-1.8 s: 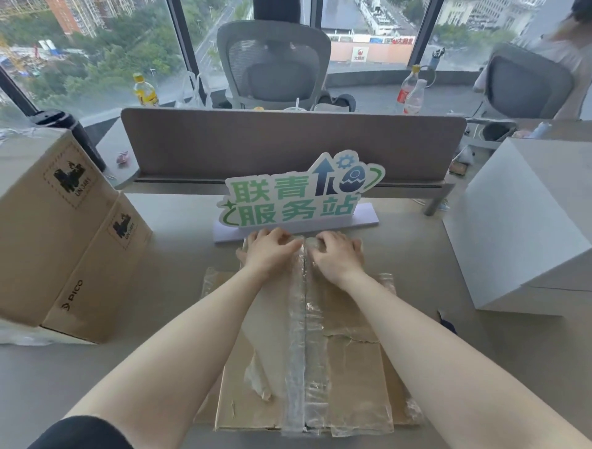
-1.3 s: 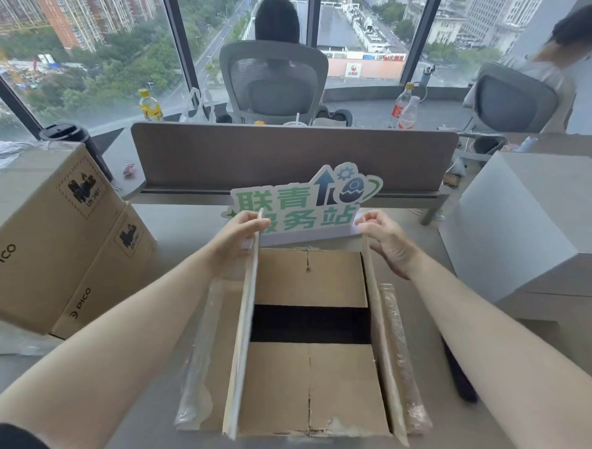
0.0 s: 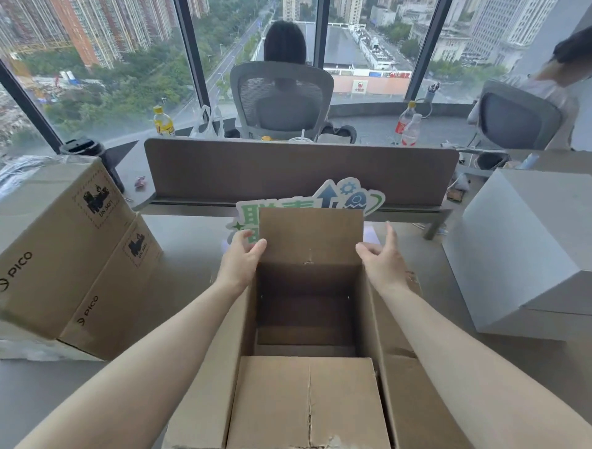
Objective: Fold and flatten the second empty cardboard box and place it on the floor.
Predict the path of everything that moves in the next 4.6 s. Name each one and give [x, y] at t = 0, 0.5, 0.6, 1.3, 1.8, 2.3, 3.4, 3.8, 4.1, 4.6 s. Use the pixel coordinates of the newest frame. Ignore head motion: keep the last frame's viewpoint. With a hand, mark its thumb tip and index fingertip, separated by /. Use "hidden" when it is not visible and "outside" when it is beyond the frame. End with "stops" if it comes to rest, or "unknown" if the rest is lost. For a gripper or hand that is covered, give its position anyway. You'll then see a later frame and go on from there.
empty brown cardboard box: [307, 347] [308, 354] [308, 355] [305, 353] [331, 431] [316, 385] [320, 403] [317, 401] [298, 426] outside
left hand: [264, 241]/[255, 235] [258, 263]/[266, 262] [258, 262]/[265, 263] [278, 364]/[269, 358] outside outside/[266, 448] [235, 425]/[250, 437] [236, 388]/[247, 398] [186, 375]/[230, 388] [199, 415]/[221, 410]
right hand: [360, 244]/[385, 225] [349, 267]/[347, 270] [350, 265]/[347, 271] [343, 369]/[351, 363] outside outside/[356, 446] [414, 430]/[402, 442] [441, 413]/outside [448, 439]/outside outside

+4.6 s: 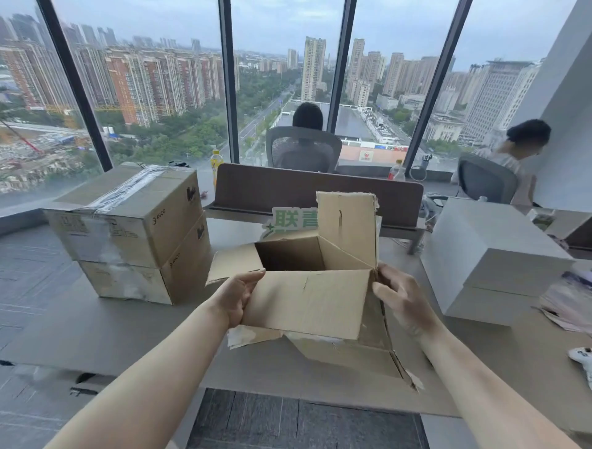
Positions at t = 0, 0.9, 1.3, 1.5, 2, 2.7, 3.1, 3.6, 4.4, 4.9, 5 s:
empty brown cardboard box: [313, 282] [318, 237] [317, 288] [305, 302] [285, 314] [270, 333] [297, 327] [278, 335] [286, 331] [287, 319] [286, 318]
left hand: [268, 274]/[277, 279] [237, 216]/[273, 237] [233, 247]/[235, 275] [242, 292]/[248, 297] [226, 297]/[232, 298] [202, 309]/[212, 296] [231, 321]/[234, 309] [216, 326]/[211, 320] [270, 317]/[273, 293] [287, 295]/[281, 279] [286, 297]/[280, 280]
right hand: [370, 284]/[356, 273] [376, 232]/[367, 209] [337, 316]/[318, 307] [332, 332]/[307, 326] [349, 325]/[360, 323] [342, 352]/[343, 353] [363, 343]/[364, 345] [336, 359]/[351, 361] [333, 306]/[339, 303] [299, 297]/[310, 284] [299, 299]/[311, 285]

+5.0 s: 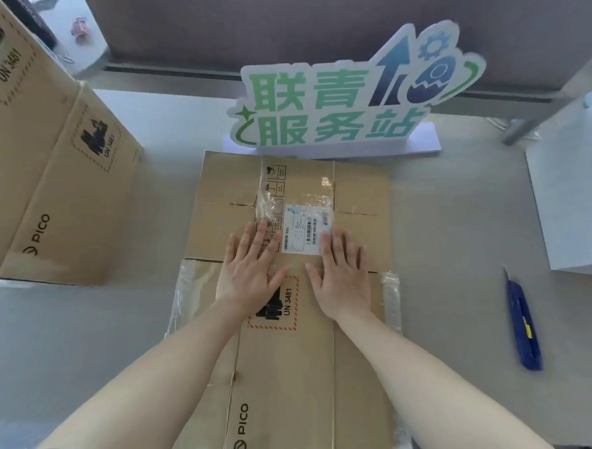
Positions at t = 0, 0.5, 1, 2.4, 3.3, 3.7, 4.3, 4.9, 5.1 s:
empty brown cardboard box: [289, 301] [288, 308] [286, 308] [284, 311] [269, 327] [262, 409] outside outside outside
left hand: [287, 265]/[274, 228] [282, 263]/[268, 227] [270, 349]/[258, 303] [243, 253]/[194, 215] [175, 263]/[147, 254] [75, 384]/[19, 374] unknown
right hand: [309, 263]/[329, 231] [307, 269]/[326, 238] [302, 355]/[324, 312] [329, 260]/[387, 239] [368, 275]/[359, 270] [385, 303]/[363, 296] outside outside outside

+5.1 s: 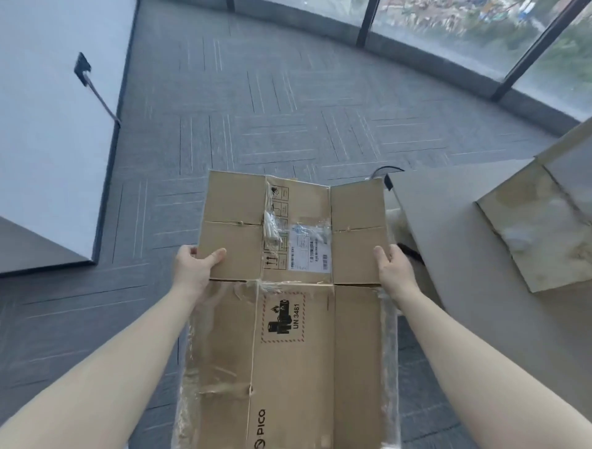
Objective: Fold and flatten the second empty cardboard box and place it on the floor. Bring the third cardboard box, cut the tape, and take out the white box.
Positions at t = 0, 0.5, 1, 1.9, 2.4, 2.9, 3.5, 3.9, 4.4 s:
taped brown cardboard box: [572, 167] [572, 167] [572, 167] [572, 167] [572, 167] [572, 167] [572, 167] outside outside
left hand: [226, 248]/[205, 249] [243, 279]/[231, 279] [252, 287]/[242, 285] [251, 291]/[236, 285] [265, 286]/[263, 283] [347, 203]/[347, 205] outside outside outside
right hand: [377, 246]/[376, 253] [330, 261]/[335, 267] [318, 270]/[323, 273] [312, 281]/[323, 276] [301, 288]/[303, 282] [393, 222]/[384, 220] outside outside outside

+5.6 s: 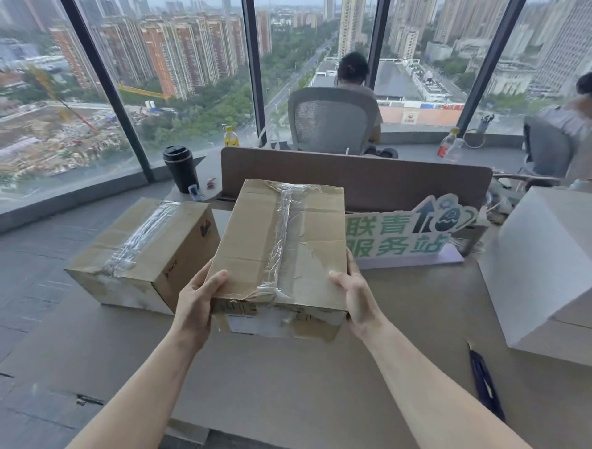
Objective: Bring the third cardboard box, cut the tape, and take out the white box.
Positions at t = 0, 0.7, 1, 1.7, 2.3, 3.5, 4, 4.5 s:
taped brown cardboard box: [282, 257] [297, 308] [317, 301] [318, 287] [314, 295] [314, 315] [322, 329] [321, 330]
blue utility knife: [485, 382] [485, 382] [485, 382] [485, 382] [483, 381] [357, 238] [335, 226] [329, 224]
green and white tabletop sign: [407, 234] [388, 237] [396, 232] stops
left hand: [227, 275]/[228, 258] [234, 322]/[235, 299] [263, 308]/[263, 289] [275, 290]/[272, 274] [295, 267]/[287, 252] [298, 269]/[286, 251] [305, 236]/[306, 235] [302, 235]/[305, 234]
right hand: [329, 274]/[330, 245] [325, 325]/[332, 298] [345, 322]/[351, 296] [350, 299]/[356, 277] [444, 363]/[458, 348] [359, 241]/[353, 240] [335, 226]/[333, 228] [332, 223]/[326, 227]

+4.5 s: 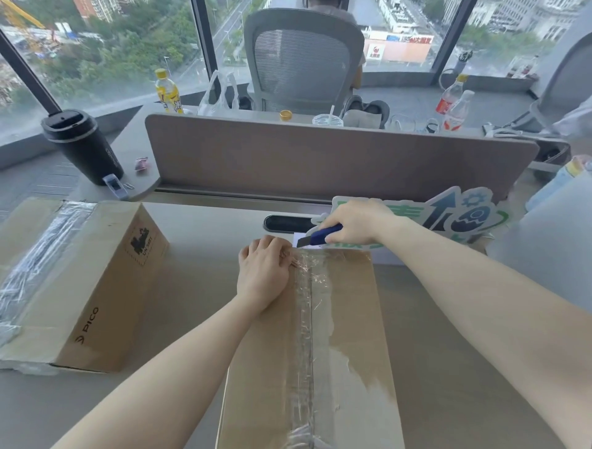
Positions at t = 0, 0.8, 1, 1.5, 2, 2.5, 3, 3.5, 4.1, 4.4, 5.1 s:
taped brown cardboard box: [312, 350] [310, 351] [307, 353] [308, 356] [310, 353] [302, 356] [308, 358] [307, 359] [299, 361] [296, 366] [293, 372]
blue utility knife: [324, 235] [325, 233] [327, 232] [352, 236] [339, 297] [311, 321] [317, 396] outside outside outside outside
left hand: [286, 250]/[288, 246] [284, 250]/[287, 246] [284, 251]/[287, 246] [282, 250]/[285, 245] [278, 263]/[278, 240] [277, 322]/[267, 281] [271, 317]/[263, 281] [269, 317]/[261, 282] [267, 318]/[260, 282] [275, 343]/[270, 301] [265, 365]/[281, 331]
right hand: [328, 235]/[319, 237] [330, 232]/[319, 233] [334, 231]/[325, 235] [355, 237]/[349, 237] [336, 277]/[329, 285] [311, 289]/[305, 287] [312, 365]/[311, 348] outside outside outside outside

